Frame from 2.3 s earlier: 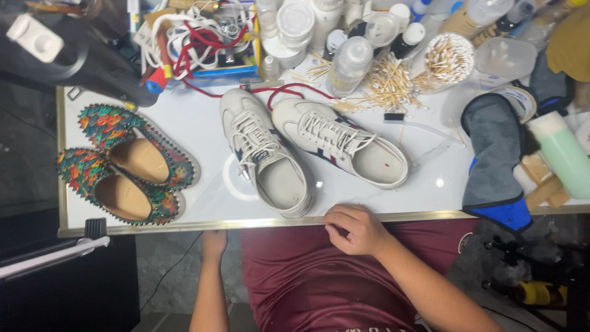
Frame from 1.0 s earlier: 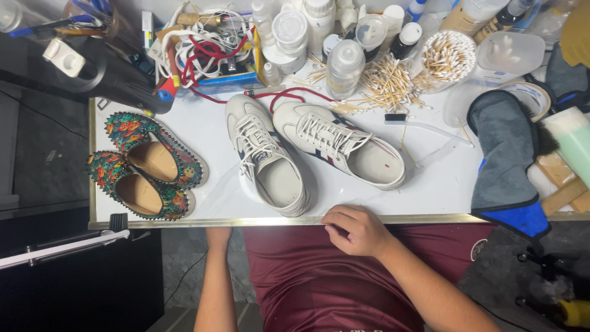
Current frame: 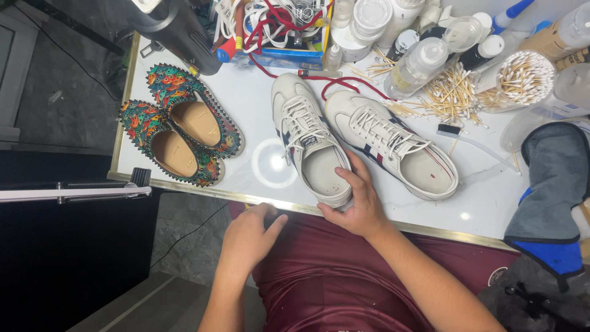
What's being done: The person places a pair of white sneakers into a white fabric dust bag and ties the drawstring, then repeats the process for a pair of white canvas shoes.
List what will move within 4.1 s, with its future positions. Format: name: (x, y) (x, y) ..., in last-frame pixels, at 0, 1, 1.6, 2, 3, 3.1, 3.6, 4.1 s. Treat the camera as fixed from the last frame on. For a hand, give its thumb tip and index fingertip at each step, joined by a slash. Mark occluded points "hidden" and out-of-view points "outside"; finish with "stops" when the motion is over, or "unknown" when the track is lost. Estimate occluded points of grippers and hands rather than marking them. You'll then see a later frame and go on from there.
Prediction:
white sneaker with navy and red stripes: (310, 140) (321, 134) (319, 136) (319, 138) (318, 140) (319, 139) (322, 134) (322, 134)
left hand: (283, 217)/(271, 214) (317, 183)/(305, 153) (321, 181)/(310, 156) (319, 175)/(308, 157) (323, 173)/(309, 176) (321, 172)/(309, 172) (288, 163)/(288, 164) (288, 162)/(287, 163)
right hand: (321, 206)/(340, 170) (336, 198)/(366, 186) (334, 197)/(362, 182) (333, 196)/(359, 182) (334, 196)/(356, 178) (334, 196)/(355, 176) (336, 216)/(337, 210) (362, 177)/(364, 172)

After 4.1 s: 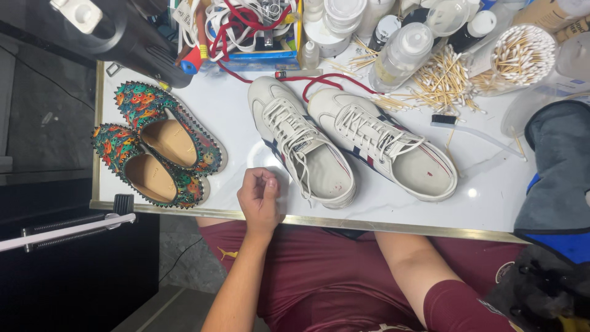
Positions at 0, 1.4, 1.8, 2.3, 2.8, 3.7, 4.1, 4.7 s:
clear plastic air pillow: hidden hidden hidden hidden (357, 251) (346, 183) (321, 170) (319, 158)
left hand: (272, 177)/(271, 177) (275, 187)/(271, 186) (282, 185)/(277, 183) (280, 184)/(276, 182) (324, 255)/(321, 222) (304, 155)/(297, 142) (302, 155)/(292, 153) (304, 155)/(293, 141)
right hand: (355, 176)/(356, 171) (353, 167)/(350, 157) (348, 173)/(344, 160) (340, 209)/(330, 194) (365, 273)/(385, 231) (355, 194)/(357, 171) (327, 186)/(334, 163) (315, 164)/(312, 128)

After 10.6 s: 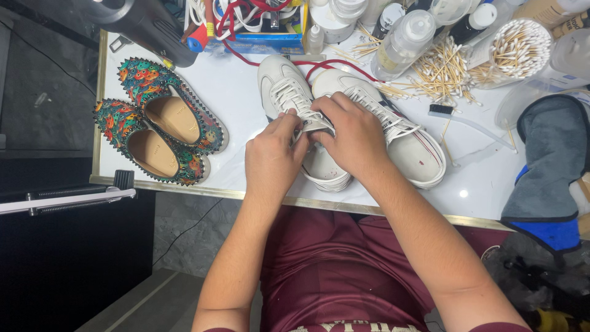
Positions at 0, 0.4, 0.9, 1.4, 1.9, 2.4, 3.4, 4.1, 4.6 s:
white sneaker with navy and red stripes: (384, 125) (384, 125) (384, 125) (384, 125) (384, 125) (384, 125) (384, 125) (397, 119) (401, 113)
clear plastic air pillow: hidden hidden hidden hidden hidden hidden hidden (538, 184) (437, 153)
left hand: (305, 134)/(297, 116) (305, 135)/(298, 118) (305, 135)/(297, 117) (301, 134)/(291, 124) (309, 149)/(304, 101) (297, 139)/(305, 106) (293, 130)/(298, 106) (410, 149)/(401, 117) (408, 129)/(398, 121)
right hand: (314, 139)/(314, 109) (313, 138)/(313, 109) (315, 139)/(313, 110) (328, 155)/(338, 126) (328, 222)/(325, 218) (357, 164)/(361, 158) (327, 202)/(330, 195) (516, 208)/(567, 202) (413, 167)/(454, 149)

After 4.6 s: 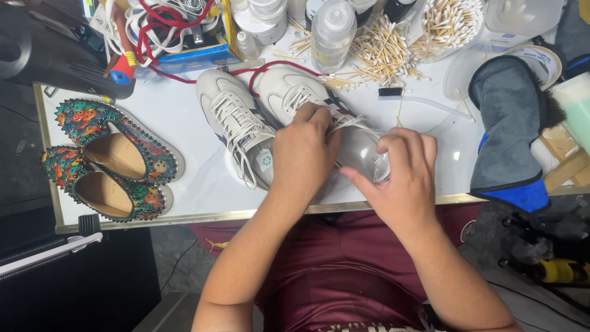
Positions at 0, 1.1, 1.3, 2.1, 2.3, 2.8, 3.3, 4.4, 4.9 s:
white sneaker with navy and red stripes: (242, 128) (242, 128) (242, 128) (242, 128) (242, 128) (242, 128) (252, 139) (249, 151) (249, 150)
white sneaker with navy and red stripes: (324, 120) (328, 142) (332, 142) (332, 137) (333, 137) (334, 147) (331, 153) stops
clear plastic air pillow: (363, 155) hidden hidden hidden hidden hidden (362, 177) stops
left hand: (339, 133)/(327, 127) (331, 169)/(332, 156) (334, 165)/(331, 156) (337, 184)/(310, 77) (349, 166)/(309, 78) (353, 183)/(309, 105) (252, 164)/(239, 153) (255, 187)/(246, 173) (253, 187)/(245, 172)
right hand: (348, 171)/(380, 147) (347, 166)/(345, 134) (349, 172)/(346, 139) (344, 160)/(347, 151) (345, 154)/(341, 145) (353, 160)/(354, 157) (275, 224)/(266, 199) (268, 204)/(267, 186) (264, 196)/(264, 182)

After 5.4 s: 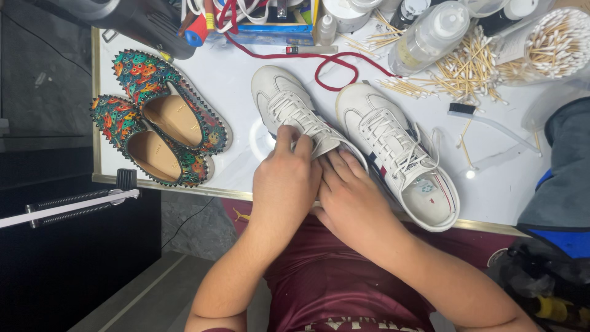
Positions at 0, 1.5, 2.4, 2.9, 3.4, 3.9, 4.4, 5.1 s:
white sneaker with navy and red stripes: (397, 155) (385, 163) (390, 155) (387, 142) (387, 141) (403, 147) (397, 147) (397, 147)
left hand: (312, 164)/(305, 146) (402, 197)/(398, 193) (409, 186)/(405, 181) (411, 172)/(403, 168) (416, 176)/(409, 169) (384, 169)/(374, 163) (324, 176)/(300, 175) (331, 167)/(321, 161)
right hand: (315, 208)/(315, 175) (420, 191)/(416, 149) (429, 159)/(423, 140) (427, 191)/(423, 156) (425, 175)/(424, 141) (446, 159)/(448, 138) (540, 223)/(544, 205) (428, 196)/(425, 185)

